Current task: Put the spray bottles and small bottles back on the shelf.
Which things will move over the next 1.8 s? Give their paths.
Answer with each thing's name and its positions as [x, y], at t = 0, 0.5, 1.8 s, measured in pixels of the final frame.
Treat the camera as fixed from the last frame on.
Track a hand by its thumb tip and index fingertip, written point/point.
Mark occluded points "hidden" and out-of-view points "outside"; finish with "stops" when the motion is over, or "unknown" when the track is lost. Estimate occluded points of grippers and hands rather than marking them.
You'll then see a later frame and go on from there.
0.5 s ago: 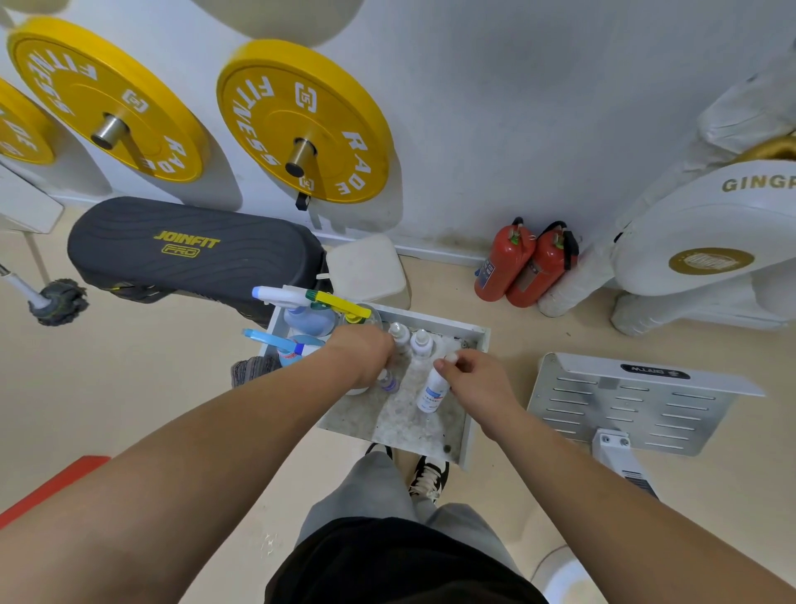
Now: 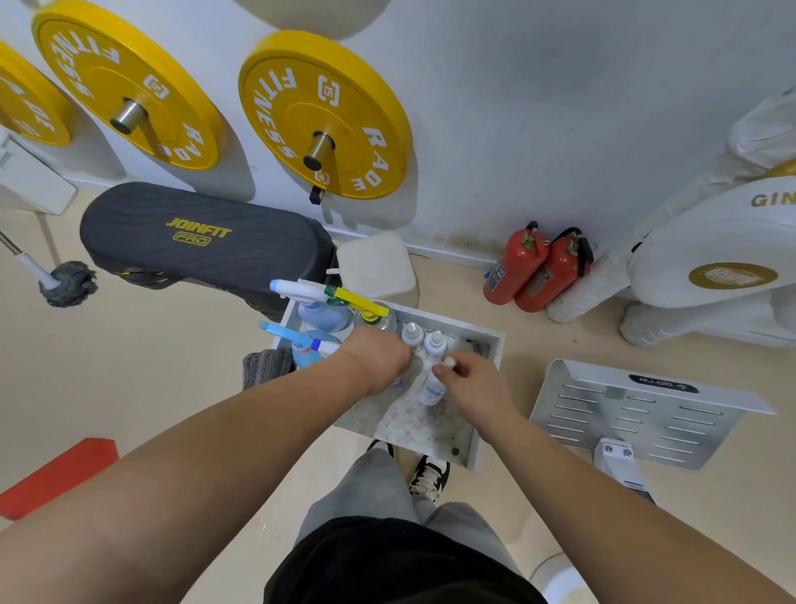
small white bottle with blue label: [434, 385] [429, 382] [417, 381]
right hand: [438, 365]/[448, 380] [431, 370]/[435, 383] [414, 386]/[415, 369]

